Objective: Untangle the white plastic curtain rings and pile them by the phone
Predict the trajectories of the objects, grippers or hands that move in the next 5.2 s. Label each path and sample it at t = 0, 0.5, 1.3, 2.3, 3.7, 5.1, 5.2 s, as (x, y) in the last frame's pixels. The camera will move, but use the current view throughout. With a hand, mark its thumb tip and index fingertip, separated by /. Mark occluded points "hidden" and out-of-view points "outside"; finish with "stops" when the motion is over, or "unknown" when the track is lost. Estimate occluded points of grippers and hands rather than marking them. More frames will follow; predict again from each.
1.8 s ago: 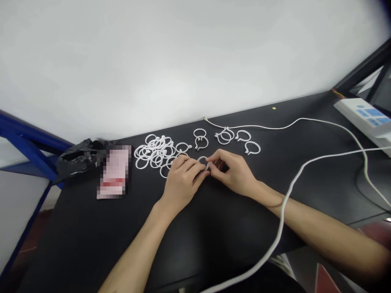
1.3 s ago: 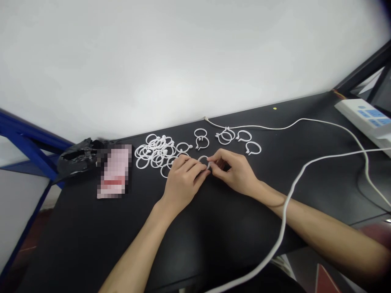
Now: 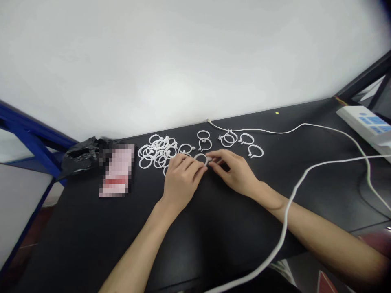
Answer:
white plastic curtain ring: (201, 161) (186, 160) hidden hidden hidden hidden hidden
white plastic curtain ring: (205, 144) (208, 157) (208, 166) (187, 161) hidden hidden hidden
white plastic curtain ring: (203, 135) (203, 135) (203, 135) (205, 137) (202, 161) hidden hidden
white plastic curtain ring: (227, 140) (227, 140) (227, 140) (227, 140) (229, 143) (215, 168) (215, 169)
left hand: (204, 167)/(203, 169) (187, 159)/(189, 151) (211, 175)/(209, 178) (188, 157)/(183, 164) (203, 168)/(203, 169) (217, 174)/(216, 176) (217, 175)/(217, 176)
right hand: (211, 163)/(207, 156) (212, 164)/(208, 165) (213, 171)/(207, 166) (200, 147)/(203, 140) (222, 158)/(219, 149) (219, 161)/(216, 162) (219, 161)/(217, 164)

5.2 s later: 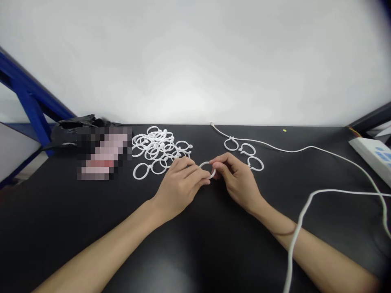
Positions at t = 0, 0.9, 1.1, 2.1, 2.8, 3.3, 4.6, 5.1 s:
white plastic curtain ring: (207, 170) (203, 174) (203, 175) (181, 156) hidden hidden hidden hidden
white plastic curtain ring: (232, 144) (232, 144) (232, 144) (210, 161) (199, 187) (204, 182) hidden hidden
white plastic curtain ring: (248, 150) (248, 150) (248, 150) (248, 150) (248, 150) (248, 150) (203, 167) (208, 175)
left hand: (209, 177)/(208, 179) (212, 182)/(205, 184) (213, 183)/(206, 185) (183, 159)/(181, 153) (197, 172)/(202, 175) (210, 188)/(207, 167) (198, 173)/(203, 169) (209, 179)/(204, 181)
right hand: (214, 162)/(212, 166) (211, 167)/(209, 172) (211, 167)/(209, 171) (212, 167)/(209, 169) (201, 183)/(200, 179) (206, 174)/(207, 178) (209, 175)/(203, 175) (207, 169)/(208, 166)

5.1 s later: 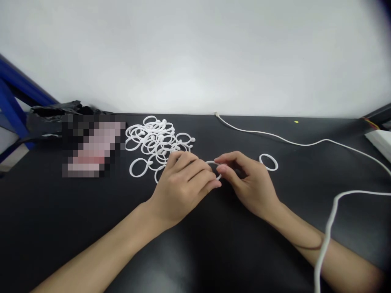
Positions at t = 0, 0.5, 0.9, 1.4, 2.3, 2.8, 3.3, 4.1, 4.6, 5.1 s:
white plastic curtain ring: (213, 171) (212, 170) (211, 179) (210, 177) hidden hidden hidden hidden hidden hidden
white plastic curtain ring: (268, 162) (268, 162) (268, 162) (268, 162) (214, 160) (208, 168) (208, 171) (210, 179) (190, 152) hidden
left hand: (219, 178)/(212, 181) (219, 180)/(213, 184) (221, 184)/(218, 164) (221, 184)/(216, 164) (197, 168)/(204, 154) (207, 173)/(206, 175) (210, 176)/(210, 159) (214, 182)/(212, 169) (191, 156)/(192, 137) (181, 149)/(172, 131)
right hand: (216, 166)/(216, 163) (218, 172)/(217, 173) (216, 181)/(215, 183) (210, 186)/(210, 179) (222, 170)/(208, 159) (218, 171)/(216, 167) (218, 173)/(216, 166) (217, 175)/(216, 181) (218, 170)/(216, 157) (220, 171)/(215, 169)

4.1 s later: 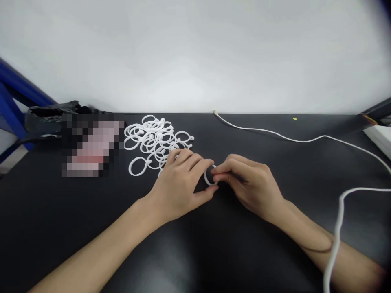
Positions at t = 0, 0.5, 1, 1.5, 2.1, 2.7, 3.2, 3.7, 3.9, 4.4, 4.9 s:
white plastic curtain ring: (210, 175) (189, 149) hidden hidden hidden hidden hidden hidden hidden hidden hidden
bunch of white curtain rings: (149, 135) (149, 135) (149, 135) (155, 138) (163, 138) (160, 117) (158, 121) (156, 128) (148, 132) stops
left hand: (214, 179)/(212, 166) (191, 154)/(191, 135) (180, 147)/(171, 129) (180, 146)/(174, 134) (173, 141)/(168, 142) (175, 123)/(169, 109) (174, 123)/(169, 114) (181, 130)/(170, 116) (208, 167)/(210, 146) (190, 154)/(190, 143) (187, 153)/(192, 151)
right hand: (217, 172)/(216, 178) (218, 167)/(215, 154) (220, 168)/(215, 166) (219, 170)/(215, 170) (219, 172)/(216, 173) (217, 173)/(215, 175) (215, 175)/(214, 178) (214, 176)/(212, 179) (214, 177)/(212, 179) stops

